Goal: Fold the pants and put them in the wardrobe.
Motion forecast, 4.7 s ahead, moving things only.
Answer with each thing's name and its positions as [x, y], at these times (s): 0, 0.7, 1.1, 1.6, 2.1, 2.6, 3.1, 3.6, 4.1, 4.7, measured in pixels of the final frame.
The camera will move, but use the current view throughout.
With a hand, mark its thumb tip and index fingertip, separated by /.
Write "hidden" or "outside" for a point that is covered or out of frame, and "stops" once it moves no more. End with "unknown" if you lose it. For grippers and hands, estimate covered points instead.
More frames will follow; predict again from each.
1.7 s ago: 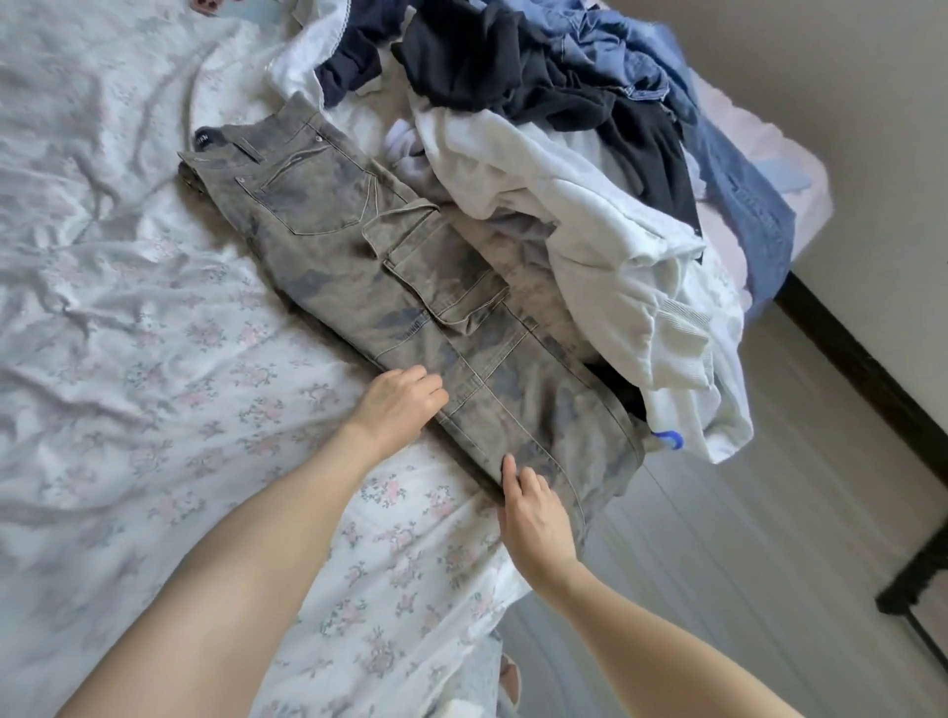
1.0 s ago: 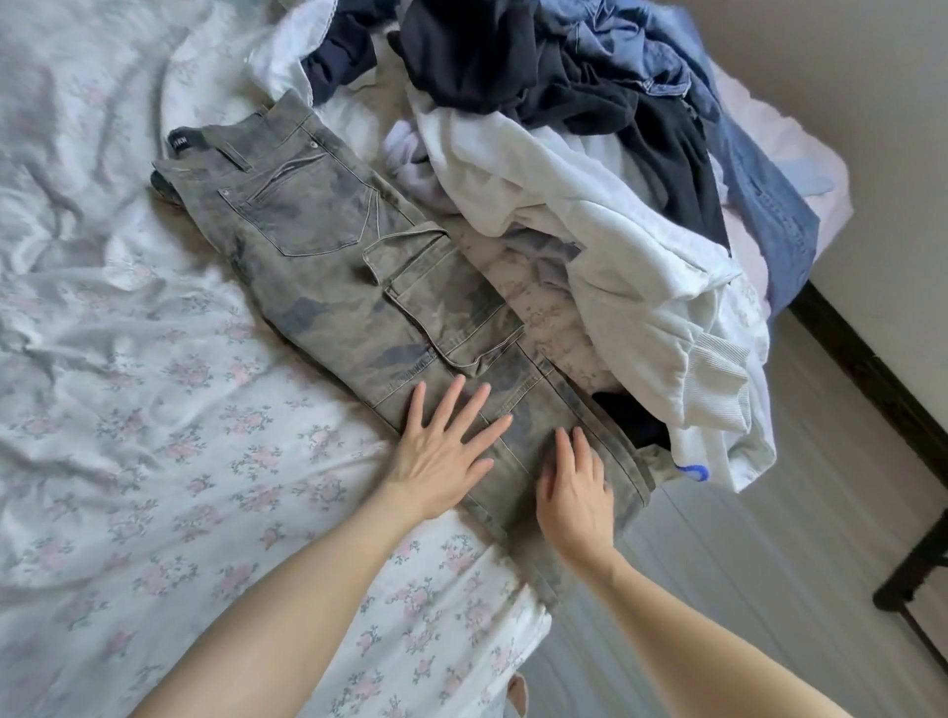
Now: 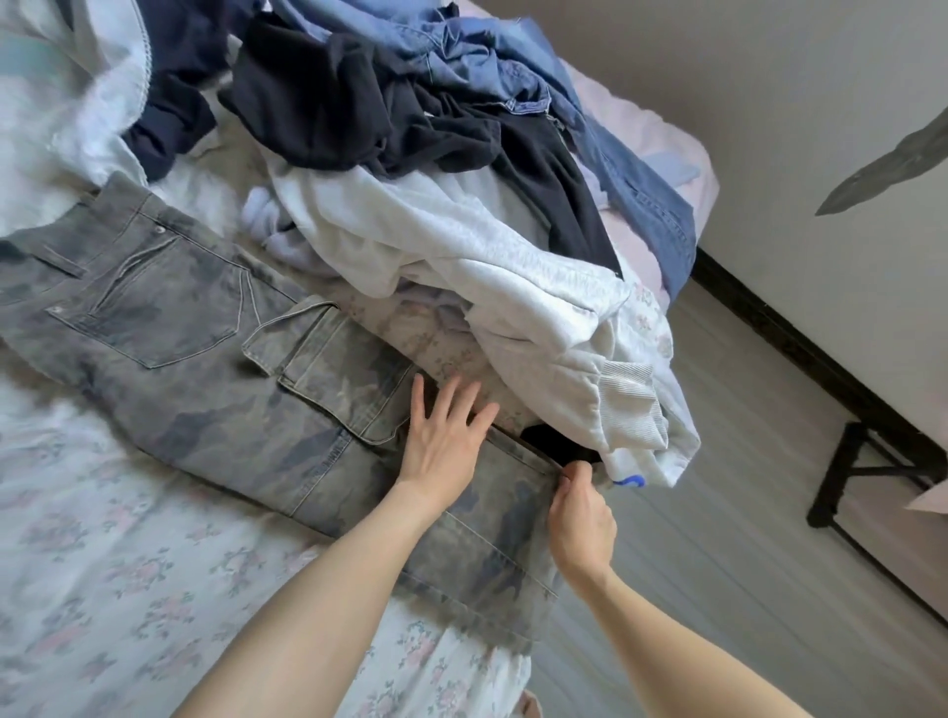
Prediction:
camouflage cargo pants: [289, 415] [277, 423] [285, 424] [263, 380] [332, 433] [372, 454] [355, 438] [358, 440] [246, 384] [349, 487]
left hand: [463, 451]/[478, 418] [235, 409]/[198, 361] [137, 337]/[21, 314] [42, 266]/[4, 260] [254, 478]/[268, 461] [296, 471]/[313, 453] [257, 399]/[219, 360] [258, 443]/[214, 400] [31, 339]/outside [169, 463]/[164, 371]
right hand: [577, 489]/[568, 484] [298, 417]/[280, 370] [209, 362]/[202, 324] [199, 275]/[206, 288] [315, 308]/[337, 272] [384, 389]/[368, 347] [309, 370]/[300, 342] [300, 347]/[274, 326] [121, 200]/[94, 173] [333, 351]/[296, 324]

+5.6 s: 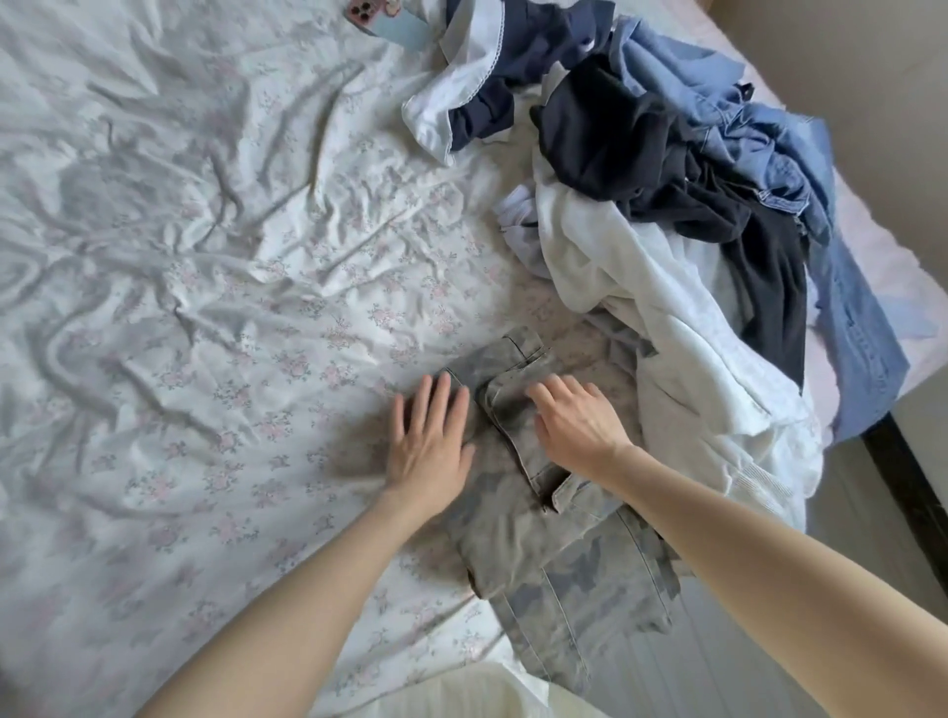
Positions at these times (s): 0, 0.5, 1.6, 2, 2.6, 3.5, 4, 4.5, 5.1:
camouflage cargo pants: [530, 496] [536, 490] [474, 431] [464, 428] [466, 430] [476, 431] [405, 434] [410, 437] [395, 396]
left hand: [472, 437]/[461, 380] [460, 425]/[436, 381] [446, 511]/[443, 444] [462, 567]/[467, 481] [447, 525]/[449, 468] [467, 363]/[444, 326] [380, 387]/[320, 349] [383, 383]/[317, 347] [344, 352]/[277, 333]
right hand: [536, 410]/[528, 390] [514, 383]/[481, 346] [570, 451]/[536, 396] [521, 523]/[507, 462] [488, 515]/[500, 475] [538, 463]/[583, 463] [448, 445]/[493, 419] [468, 432]/[505, 424] [477, 373]/[498, 350]

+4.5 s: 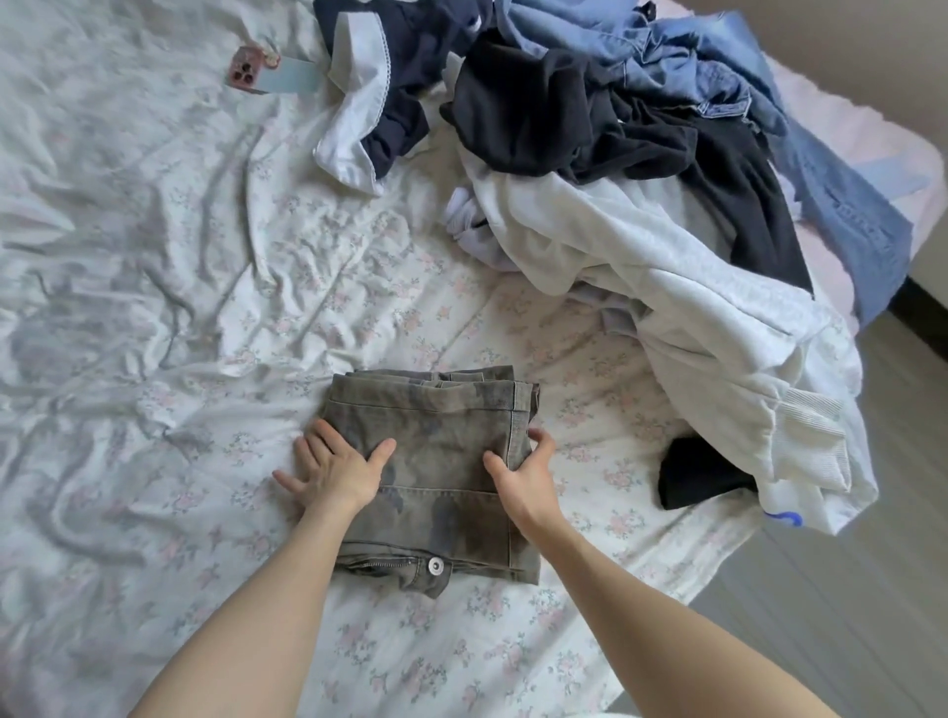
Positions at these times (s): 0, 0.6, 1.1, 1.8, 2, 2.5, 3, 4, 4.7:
camouflage cargo pants: [434, 477] [401, 448] outside hidden hidden hidden hidden hidden hidden
left hand: [389, 432]/[312, 419] [333, 424]/[259, 429] unknown
right hand: [489, 452]/[524, 429] [473, 400]/[487, 367] unknown

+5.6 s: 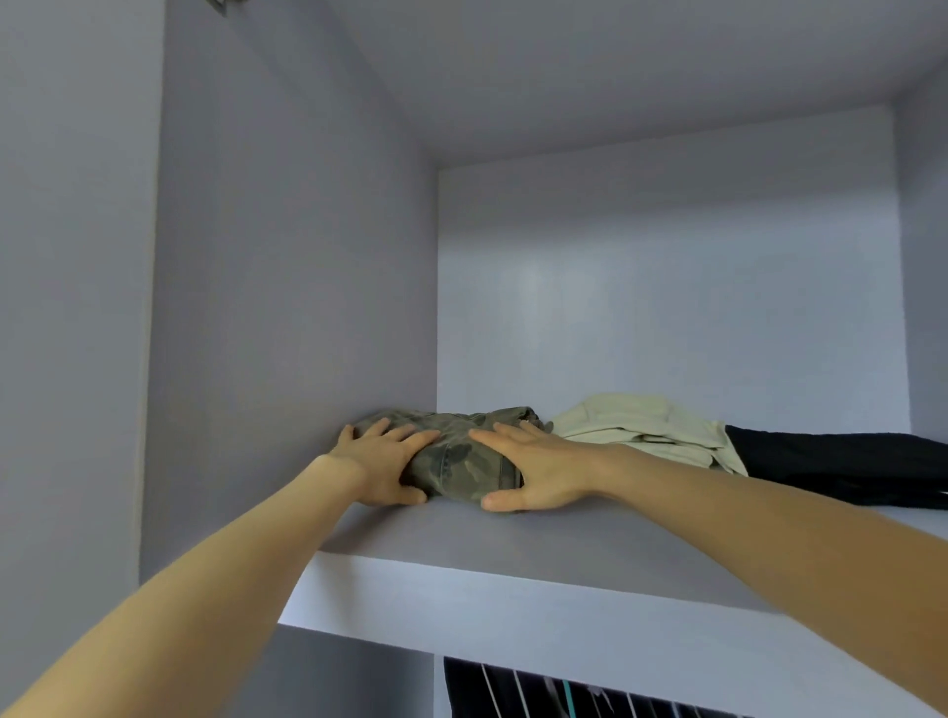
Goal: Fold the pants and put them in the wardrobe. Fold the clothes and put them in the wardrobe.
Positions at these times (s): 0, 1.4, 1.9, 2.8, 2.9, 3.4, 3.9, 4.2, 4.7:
camouflage cargo pants: [456, 452] [517, 616] hidden hidden hidden hidden hidden hidden hidden

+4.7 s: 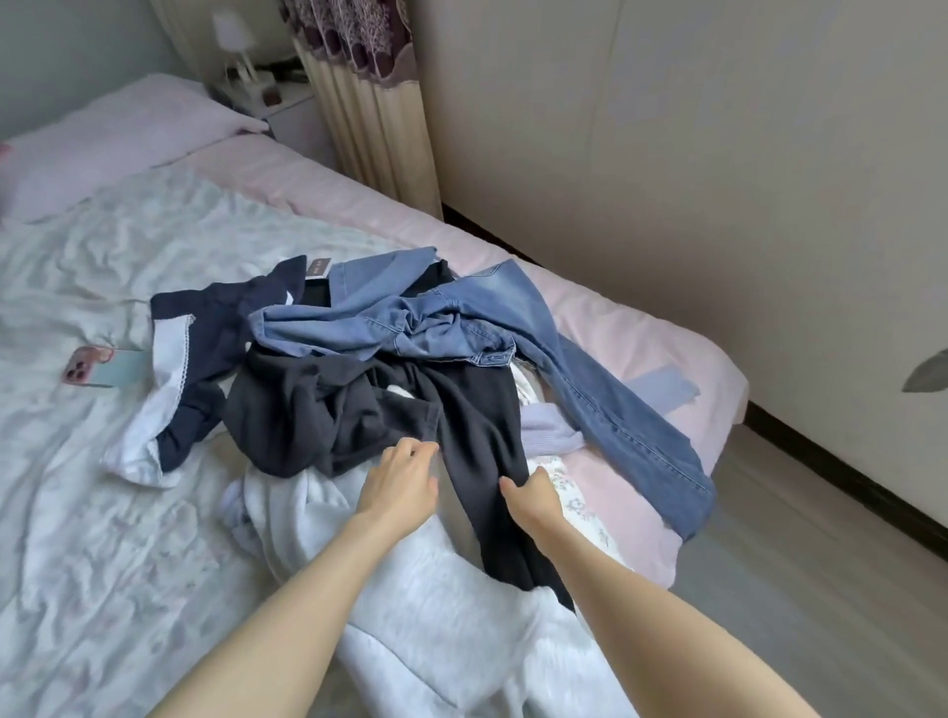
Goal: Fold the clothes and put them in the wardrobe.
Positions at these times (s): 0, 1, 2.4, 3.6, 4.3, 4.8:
left hand: [429, 466]/[432, 436] [260, 455]/[288, 444] unknown
right hand: [507, 483]/[526, 481] outside unknown

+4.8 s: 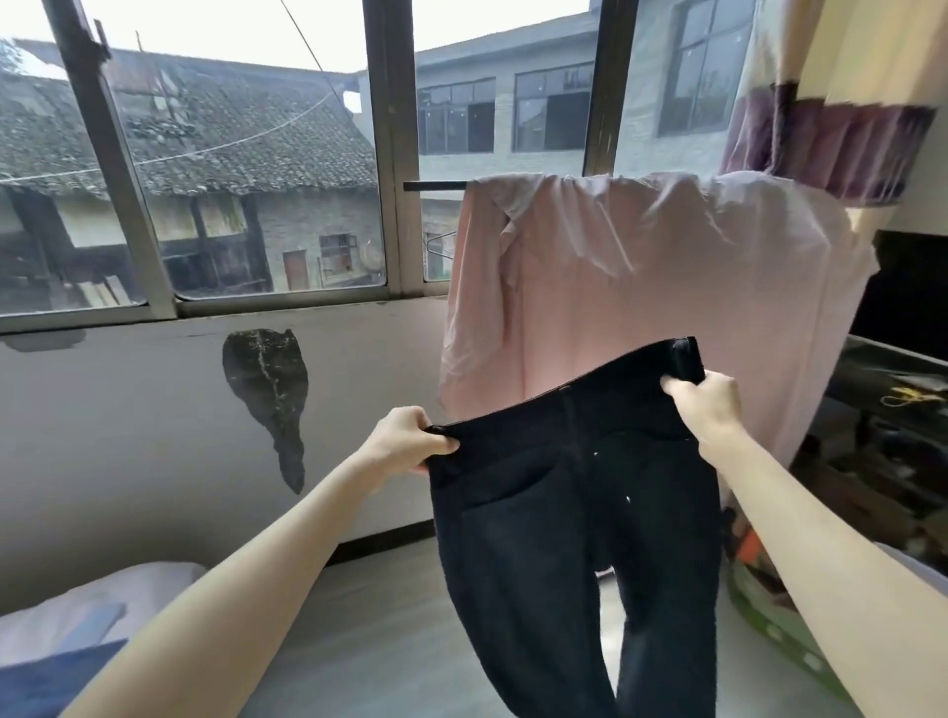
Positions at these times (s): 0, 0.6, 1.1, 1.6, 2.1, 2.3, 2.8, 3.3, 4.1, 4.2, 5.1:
black pants: [585, 540] [455, 630] outside hidden hidden hidden hidden hidden hidden hidden hidden
left hand: [451, 441]/[431, 437] [447, 464]/[431, 457] [47, 642]/[89, 613] unknown
right hand: [663, 381]/[677, 395] [480, 472]/[467, 474] [200, 610]/[158, 594] unknown

